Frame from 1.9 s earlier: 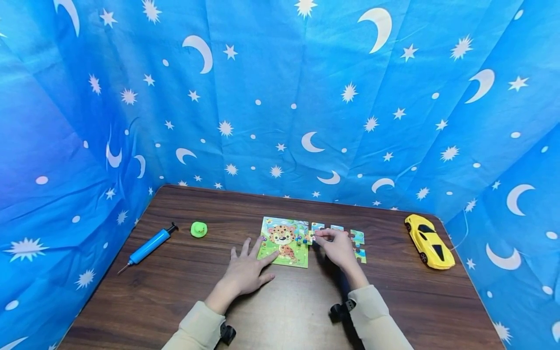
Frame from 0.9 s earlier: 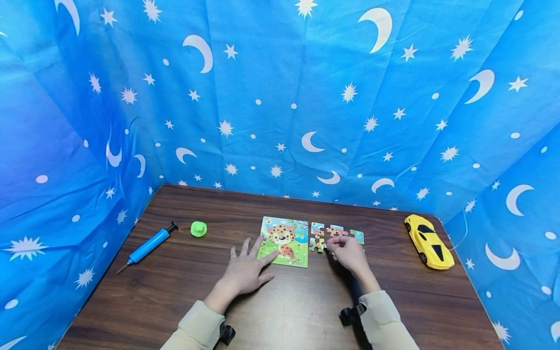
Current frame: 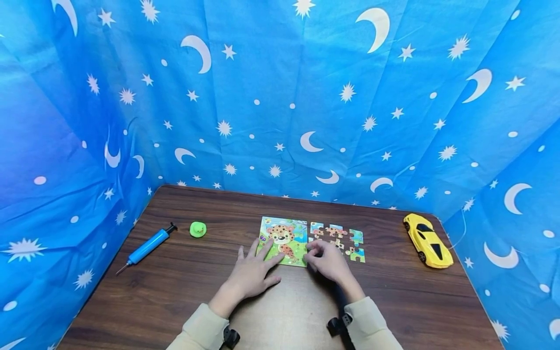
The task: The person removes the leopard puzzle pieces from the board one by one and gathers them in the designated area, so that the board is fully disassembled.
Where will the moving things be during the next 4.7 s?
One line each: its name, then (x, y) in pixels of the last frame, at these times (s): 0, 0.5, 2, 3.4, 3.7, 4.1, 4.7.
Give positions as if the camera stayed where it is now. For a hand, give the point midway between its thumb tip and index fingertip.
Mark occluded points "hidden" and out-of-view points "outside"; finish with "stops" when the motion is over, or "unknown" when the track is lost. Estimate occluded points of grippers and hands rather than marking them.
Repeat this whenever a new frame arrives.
green corner puzzle piece with lettering: (298, 259) (299, 257) (299, 255) (359, 271) stops
right hand: (309, 252) (303, 255) (310, 249) (369, 266) (369, 264) (354, 259) (310, 254)

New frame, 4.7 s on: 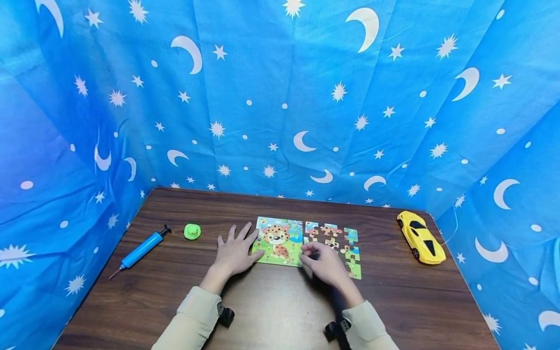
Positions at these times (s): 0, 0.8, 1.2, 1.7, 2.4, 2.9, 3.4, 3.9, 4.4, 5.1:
leopard body puzzle piece: (280, 255) (279, 254) (282, 253) (278, 252) (281, 251) (297, 257) (328, 263) stops
right hand: (305, 253) (287, 255) (286, 254) (286, 254) (289, 250) (310, 251) (341, 260) (344, 263) (341, 258) (301, 250)

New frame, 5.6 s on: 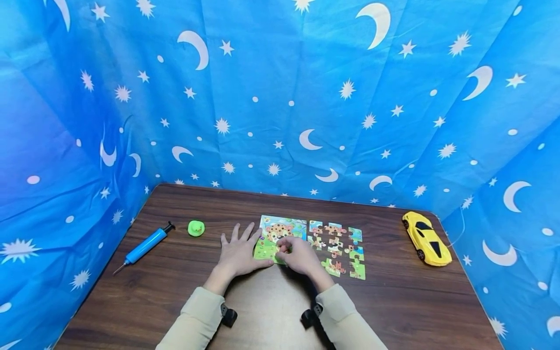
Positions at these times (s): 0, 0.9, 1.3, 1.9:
green grass corner puzzle piece: (265, 252) (265, 250) (265, 250) (301, 252)
right hand: (281, 248) (277, 246) (277, 244) (311, 245)

